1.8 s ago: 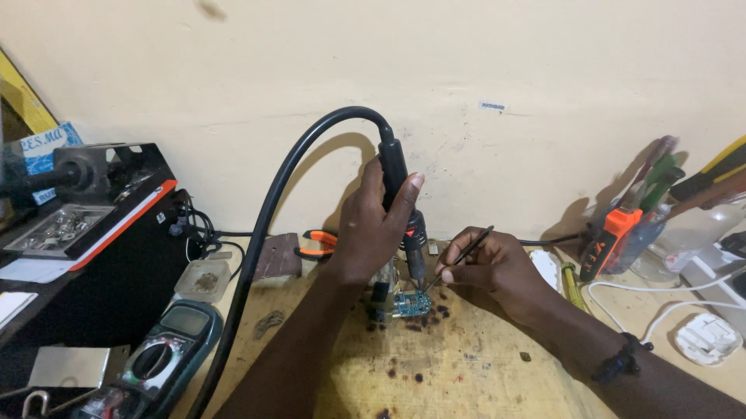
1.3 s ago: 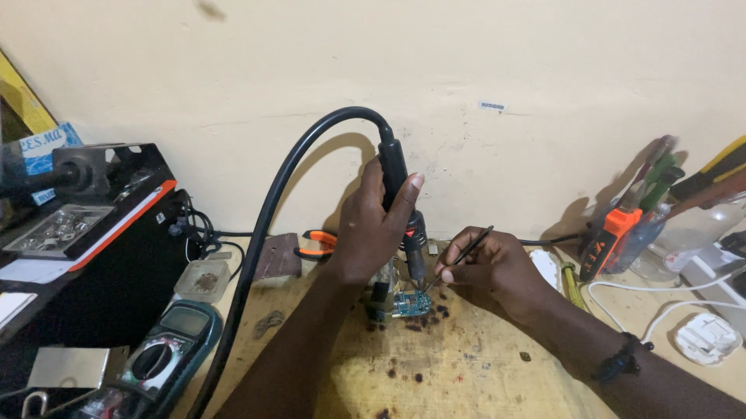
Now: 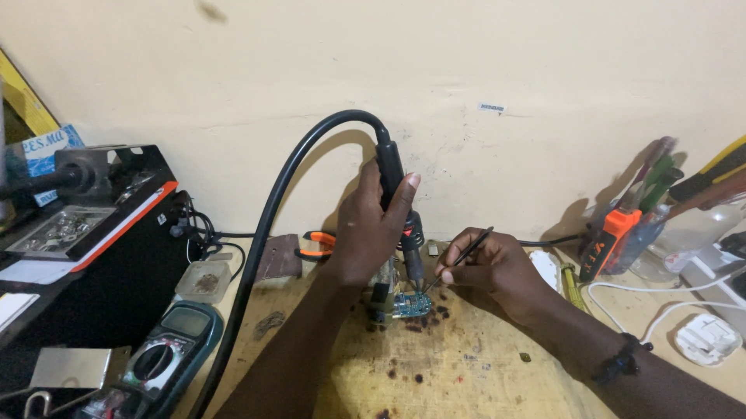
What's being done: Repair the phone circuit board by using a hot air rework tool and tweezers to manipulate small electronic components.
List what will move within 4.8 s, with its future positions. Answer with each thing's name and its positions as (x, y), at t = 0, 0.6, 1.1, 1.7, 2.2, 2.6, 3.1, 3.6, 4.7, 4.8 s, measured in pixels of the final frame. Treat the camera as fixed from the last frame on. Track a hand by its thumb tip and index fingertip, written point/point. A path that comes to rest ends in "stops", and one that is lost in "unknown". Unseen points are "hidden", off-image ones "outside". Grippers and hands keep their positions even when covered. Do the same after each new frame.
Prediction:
black tweezers: (462, 257) (461, 257) (465, 251) (489, 222) (485, 223) (481, 226) (471, 240) (473, 242) (482, 238) (481, 239)
right hand: (432, 279)/(438, 262) (432, 278)/(441, 262) (437, 269)/(446, 254) (465, 236)/(475, 227) (462, 238)/(473, 228) (458, 242)/(469, 233) (449, 253)/(461, 245) (449, 254)/(462, 246) (456, 252)/(468, 246) (452, 256)/(462, 247)

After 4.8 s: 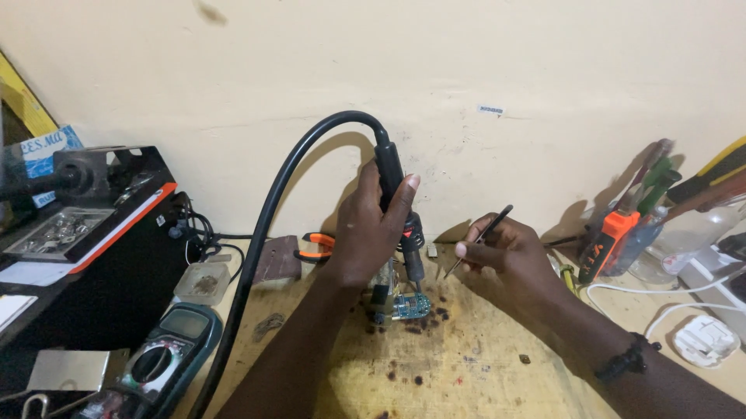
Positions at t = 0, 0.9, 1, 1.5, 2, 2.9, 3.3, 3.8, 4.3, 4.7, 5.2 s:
black tweezers: (480, 240) (461, 255) (461, 255) (460, 257) (459, 258) (459, 258) (458, 258) (458, 258) (467, 248) (478, 240) (477, 240)
right hand: (451, 257)/(462, 248) (433, 277)/(441, 260) (434, 277)/(442, 261) (434, 279)/(441, 263) (434, 278)/(441, 263) (434, 279)/(441, 264) (434, 277)/(439, 264) (433, 276)/(440, 263) (442, 265)/(450, 254) (453, 252)/(463, 244) (453, 251)/(463, 244)

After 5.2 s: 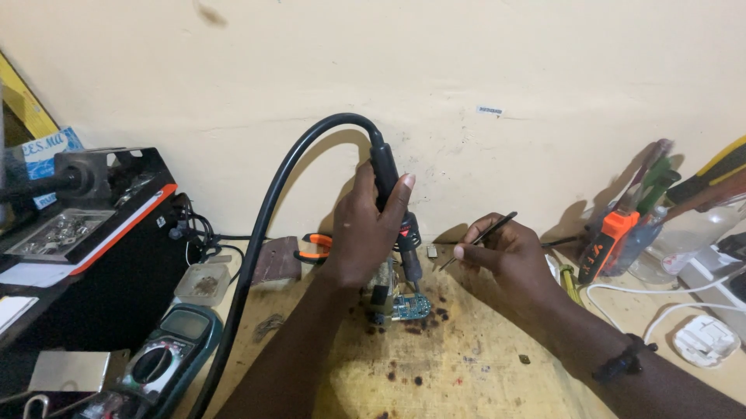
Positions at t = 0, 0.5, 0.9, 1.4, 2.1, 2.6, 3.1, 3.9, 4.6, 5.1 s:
black tweezers: (478, 240) (477, 240) (478, 240) (477, 241) (477, 241) (476, 243) (473, 246) (462, 257) stops
right hand: (454, 252)/(464, 244) (454, 252)/(466, 244) (453, 252)/(465, 245) (454, 252)/(463, 245) (453, 255)/(463, 247) (451, 257)/(460, 248) (448, 263)/(458, 253) (436, 278)/(443, 266) stops

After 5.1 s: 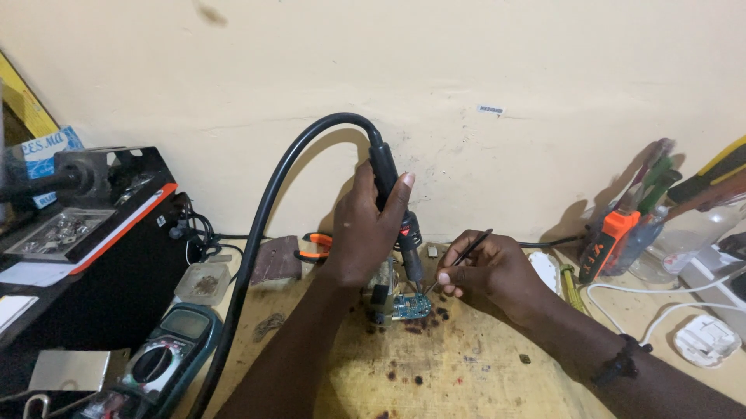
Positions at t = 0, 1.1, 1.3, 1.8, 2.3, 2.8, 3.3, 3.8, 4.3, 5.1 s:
black tweezers: (459, 260) (458, 259) (464, 252) (495, 226) (491, 227) (491, 227) (489, 228) (488, 230) (486, 230) (474, 238)
left hand: (412, 177)/(392, 166) (412, 176)/(390, 166) (410, 175)/(389, 166) (413, 176)/(389, 165) (412, 176)/(389, 164) (411, 174)/(389, 163) (411, 174)/(387, 164) (411, 176)/(387, 163) (410, 175)/(386, 164) (398, 175)/(373, 166)
right hand: (434, 279)/(440, 266) (432, 276)/(438, 267) (439, 270)/(443, 259) (468, 240)/(473, 226) (473, 239)/(476, 225) (472, 239)/(473, 226) (466, 244)/(466, 229) (469, 246)/(472, 229) (465, 247)/(468, 229) (454, 260)/(459, 244)

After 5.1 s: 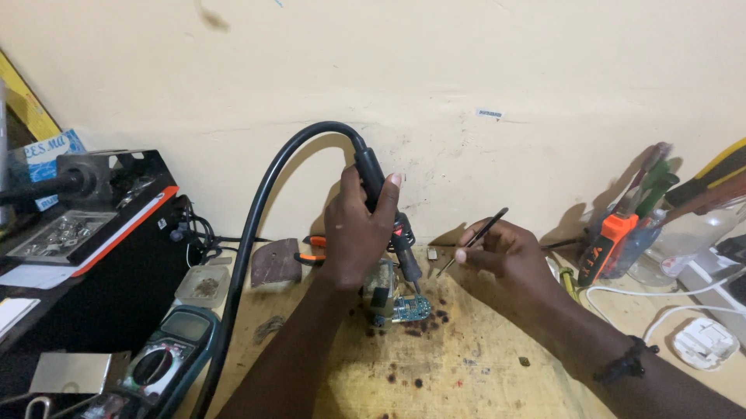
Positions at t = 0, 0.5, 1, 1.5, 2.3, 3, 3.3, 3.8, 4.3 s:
black tweezers: (473, 241) (465, 256) (462, 260) stops
right hand: (454, 263)/(458, 246) (441, 281)/(448, 264) (437, 281)/(445, 264) (437, 284)/(446, 267) stops

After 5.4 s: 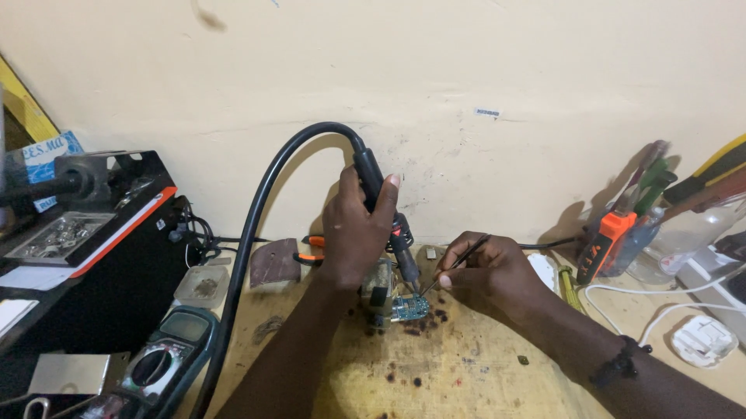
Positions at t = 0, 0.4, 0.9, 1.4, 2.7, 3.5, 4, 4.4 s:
black hot air rework gun: (385, 209) (383, 210) (388, 212) (399, 215) (416, 224) stops
black tweezers: (457, 263) (459, 260) (476, 237) (473, 241) (466, 251) (459, 261) stops
left hand: (398, 179)/(373, 171) (398, 179)/(372, 172) (405, 182)/(379, 171) (418, 190)/(394, 174) (440, 205)/(416, 175) stops
right hand: (432, 285)/(439, 273) (436, 281)/(443, 268) (457, 251)/(463, 238) (454, 257)/(459, 244) (443, 271)/(450, 253) (432, 283)/(441, 266) stops

